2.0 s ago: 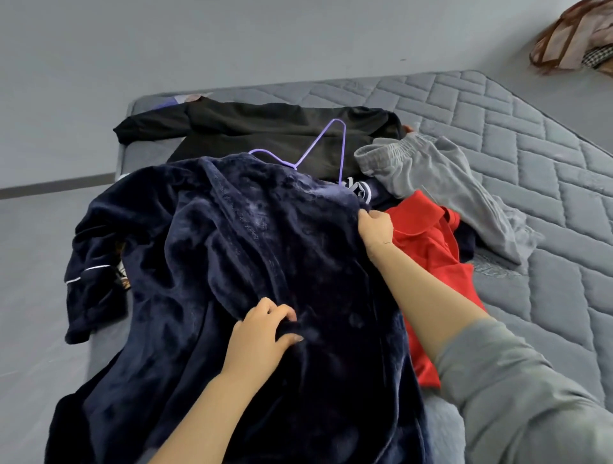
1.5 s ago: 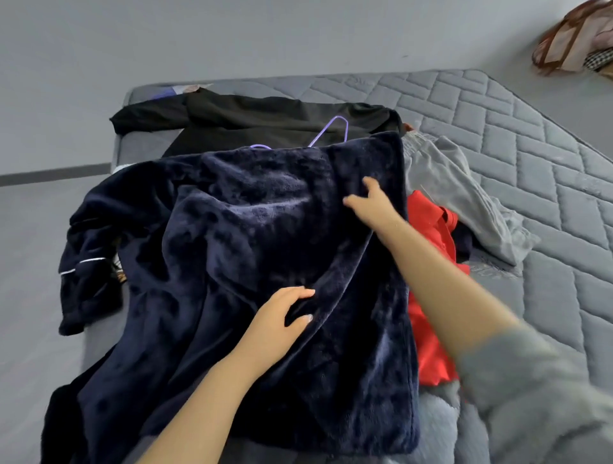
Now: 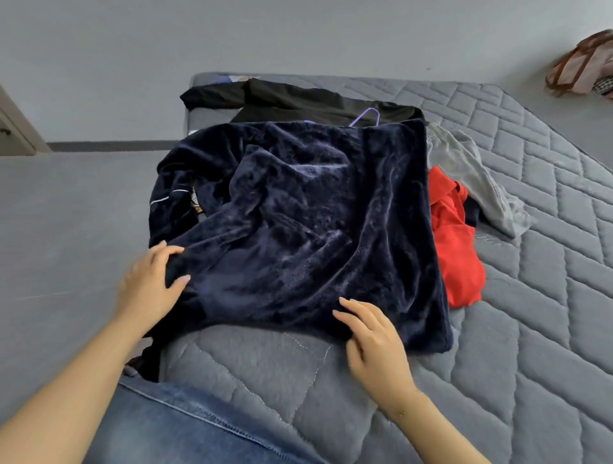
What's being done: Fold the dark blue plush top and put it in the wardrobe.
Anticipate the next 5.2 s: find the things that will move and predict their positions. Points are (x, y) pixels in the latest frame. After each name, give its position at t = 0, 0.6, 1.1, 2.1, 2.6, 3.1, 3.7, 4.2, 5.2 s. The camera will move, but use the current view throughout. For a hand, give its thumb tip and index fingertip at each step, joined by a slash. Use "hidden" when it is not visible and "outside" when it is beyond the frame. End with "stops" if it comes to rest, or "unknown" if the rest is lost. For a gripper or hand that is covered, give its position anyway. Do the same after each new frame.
dark blue plush top: (302, 230) (299, 218) (296, 218) (306, 219) (310, 224) (312, 190) (298, 185) (313, 193) (325, 241)
left hand: (186, 281)/(179, 254) (93, 262)/(93, 264) (107, 266)/(117, 273) (129, 231)/(149, 234) unknown
right hand: (358, 339)/(337, 316) (188, 299)/(195, 261) (191, 293)/(198, 263) (191, 335)/(209, 327) (359, 292)/(352, 311) (418, 183)/(424, 187) (377, 240)/(369, 246) (439, 234)/(440, 228) (354, 310)/(353, 317)

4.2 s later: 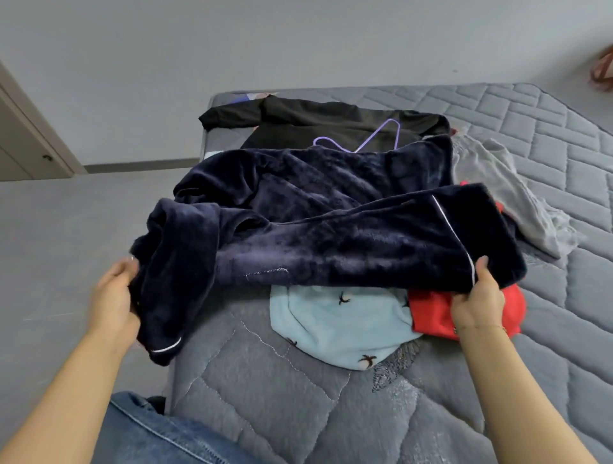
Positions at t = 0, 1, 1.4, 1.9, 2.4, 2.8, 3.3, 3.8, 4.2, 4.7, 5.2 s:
dark blue plush top: (326, 220) (340, 272) (329, 277) (324, 276) (325, 269) (327, 262) (333, 263) (328, 267) (335, 273) (336, 265) (341, 268)
left hand: (138, 264)/(149, 263) (142, 334)/(129, 347) (164, 349)/(153, 357) (216, 244)/(225, 247) (183, 320)/(177, 326) (186, 335)/(179, 316) (228, 306)/(229, 288) (247, 337)/(247, 334) (257, 325)/(249, 301) (244, 295)/(241, 287) (183, 367)/(184, 352)
right hand: (471, 262)/(472, 255) (373, 349)/(372, 355) (264, 384)/(260, 373) (313, 286)/(299, 281) (343, 251)/(342, 253) (400, 266)/(402, 250) (357, 231)/(372, 264) (445, 240)/(436, 252) (453, 264)/(434, 256) (464, 280)/(478, 278) (341, 345)/(351, 349)

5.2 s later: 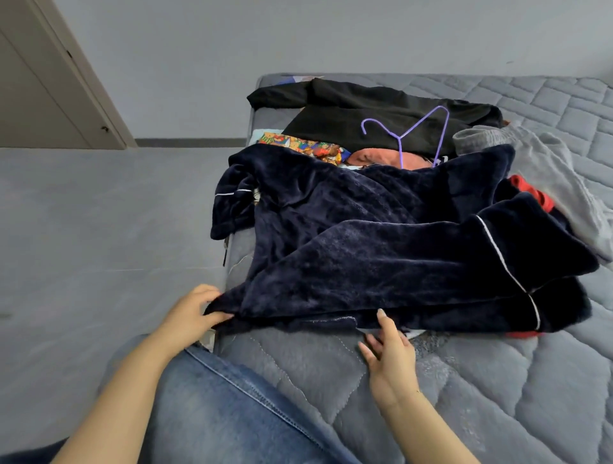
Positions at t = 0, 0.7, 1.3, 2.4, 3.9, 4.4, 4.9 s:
dark blue plush top: (383, 244) (377, 240) (389, 245) (383, 237) (381, 248) (369, 258) (374, 257)
left hand: (231, 317)/(233, 304) (354, 328)/(366, 269) (334, 316)/(379, 290) (391, 216)/(398, 214) (382, 247)/(387, 237) (333, 245)/(350, 243) (245, 210)/(251, 199)
right hand: (377, 314)/(384, 322) (492, 310)/(486, 311) (602, 310)/(595, 306) (506, 211)/(492, 198) (569, 251)/(544, 239) (456, 249)/(460, 220) (366, 213)/(355, 202)

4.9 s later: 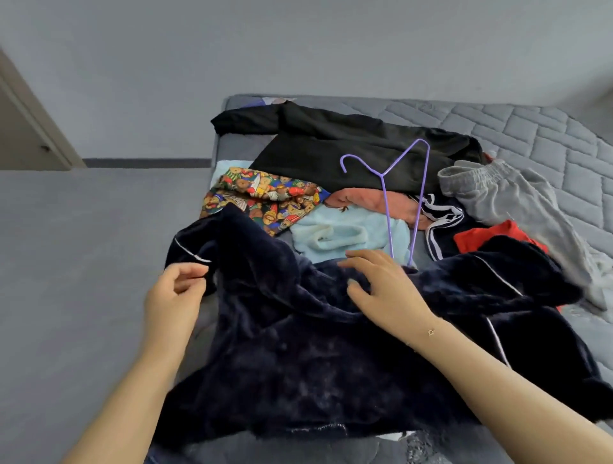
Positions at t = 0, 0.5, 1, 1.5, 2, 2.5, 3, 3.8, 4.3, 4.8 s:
dark blue plush top: (364, 340) (326, 331) (296, 344) (280, 373) (348, 354) (374, 344) (394, 363) (375, 340) (380, 339) (374, 339)
left hand: (201, 280)/(208, 269) (155, 252)/(186, 270) (66, 215)/(83, 198) (51, 199)/(84, 174) (234, 320)/(233, 263) (253, 311)/(252, 281) (239, 365)/(238, 330) (249, 290)/(242, 294) (233, 272)/(220, 283) (221, 246)/(219, 253)
right hand: (351, 281)/(338, 264) (228, 266)/(213, 245) (210, 240)/(208, 249) (106, 240)/(110, 243) (325, 312)/(327, 303) (394, 315)/(406, 312) (559, 298)/(536, 276) (498, 288)/(536, 264) (404, 295)/(411, 266) (406, 296)/(411, 273)

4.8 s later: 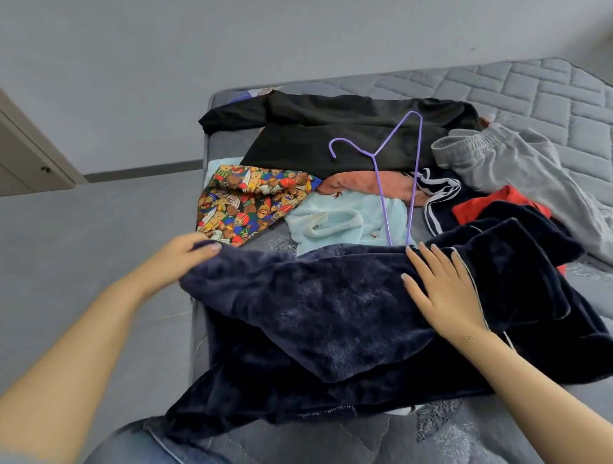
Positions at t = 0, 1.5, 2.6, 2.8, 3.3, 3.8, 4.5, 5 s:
dark blue plush top: (378, 320) (353, 325) (334, 311) (282, 331) (268, 328) (270, 337) (265, 345) (300, 369)
left hand: (219, 246)/(218, 252) (439, 336)/(438, 296) (232, 267)/(293, 268) (172, 319)/(231, 330) (215, 357)/(209, 347) (209, 380)/(215, 374) (29, 421)/(49, 360) (194, 368)/(190, 345)
right hand: (406, 276)/(411, 251) (604, 297)/(569, 326) (328, 319)/(305, 277) (215, 345)/(210, 328) (255, 353)/(228, 341) (240, 463)/(207, 370) (276, 310)/(284, 280) (340, 294)/(333, 290)

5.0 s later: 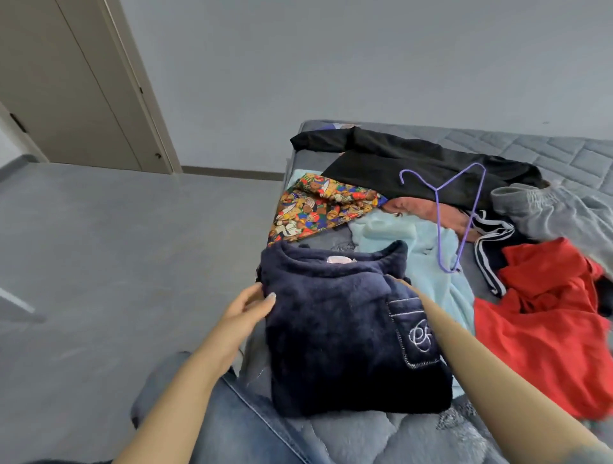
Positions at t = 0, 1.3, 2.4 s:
left hand: (279, 297)/(274, 285) (308, 391)/(304, 362) (290, 276)/(281, 297)
right hand: (392, 284)/(384, 283) (432, 379)/(440, 399) (388, 278)/(401, 285)

